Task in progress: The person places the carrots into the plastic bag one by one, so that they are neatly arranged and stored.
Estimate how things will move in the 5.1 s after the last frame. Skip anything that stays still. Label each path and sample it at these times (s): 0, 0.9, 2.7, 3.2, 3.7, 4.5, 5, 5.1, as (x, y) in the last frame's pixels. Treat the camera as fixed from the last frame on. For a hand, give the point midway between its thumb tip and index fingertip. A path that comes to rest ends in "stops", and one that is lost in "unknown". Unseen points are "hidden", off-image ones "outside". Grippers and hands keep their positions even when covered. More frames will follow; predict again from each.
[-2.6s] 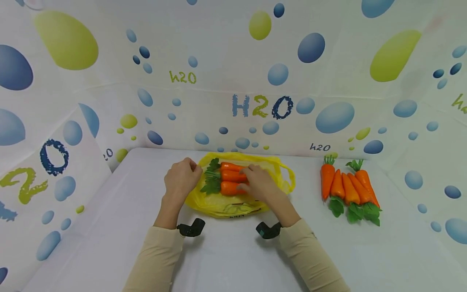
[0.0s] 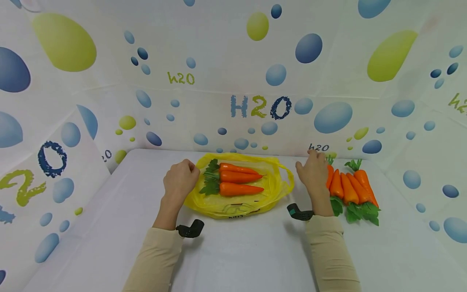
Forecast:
toy carrot with short green stalks: (329, 175) hidden hidden (313, 168) (310, 160) (304, 147) (298, 139) (296, 139)
right hand: (299, 157) (312, 169) unknown

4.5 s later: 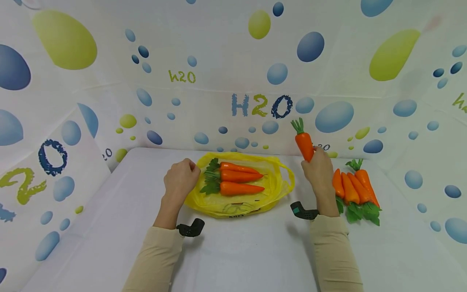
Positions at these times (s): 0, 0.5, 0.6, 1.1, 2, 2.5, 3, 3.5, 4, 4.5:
toy carrot with short green stalks: (305, 147) (299, 139) (297, 138) (287, 136) (258, 146) (246, 161) (239, 175) (237, 191) (236, 196) (237, 197)
right hand: (305, 155) (299, 147) (298, 146) (287, 145) (258, 153) (247, 169) (243, 182) (243, 194) (241, 197) (242, 199)

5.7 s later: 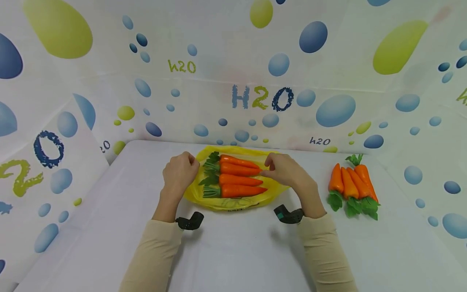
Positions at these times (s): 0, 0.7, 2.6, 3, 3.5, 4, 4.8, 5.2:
toy carrot with broad green leaves: (336, 179) (336, 179) hidden hidden hidden hidden (328, 169) (324, 161)
right hand: (258, 171) (288, 153) (320, 170) (324, 173) (328, 174) (326, 177) (324, 177) (318, 170)

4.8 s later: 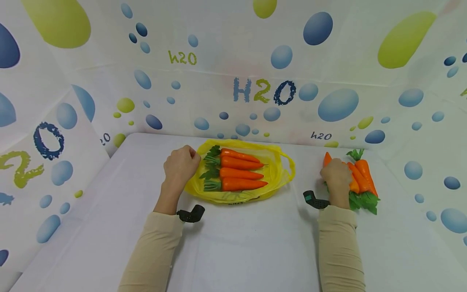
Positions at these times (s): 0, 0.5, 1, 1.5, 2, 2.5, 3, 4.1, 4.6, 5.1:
toy carrot with broad green leaves: (329, 164) (325, 156) (320, 146) (313, 138) (305, 133) (291, 131) (273, 131) (232, 145) (227, 150) (236, 152)
right hand: (325, 172) (319, 166) (313, 157) (309, 147) (302, 143) (291, 139) (274, 139) (241, 149) (236, 152) (243, 153)

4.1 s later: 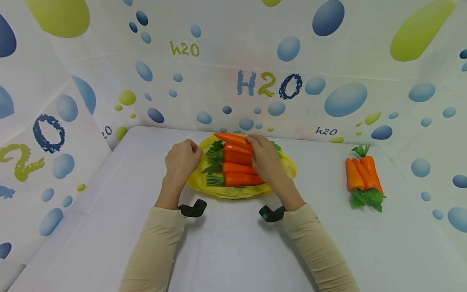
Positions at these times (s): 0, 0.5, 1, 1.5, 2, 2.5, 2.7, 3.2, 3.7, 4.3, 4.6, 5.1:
toy carrot with broad green leaves: (235, 140) (230, 146) (239, 147) (242, 150) (244, 150) stops
right hand: (245, 144) (239, 148) (247, 148) (248, 150) (253, 150) (260, 146) (267, 142) (299, 134) (322, 138) (335, 148) (338, 157) (339, 163)

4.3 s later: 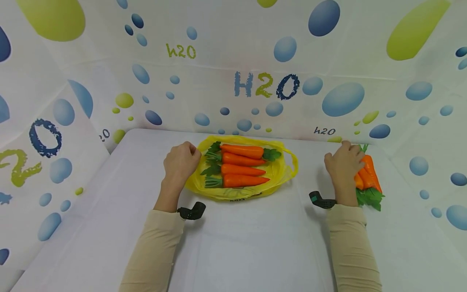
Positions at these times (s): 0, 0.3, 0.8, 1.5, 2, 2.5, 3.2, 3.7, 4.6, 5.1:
lighter orange toy carrot with broad green leaves: (358, 181) hidden hidden hidden (341, 163) (334, 159) (323, 148) (314, 139) (291, 135) (269, 138)
right hand: (333, 148) (336, 157) (338, 162) (337, 170) (335, 169) (330, 163) (320, 153) (312, 142) (291, 139) (270, 141)

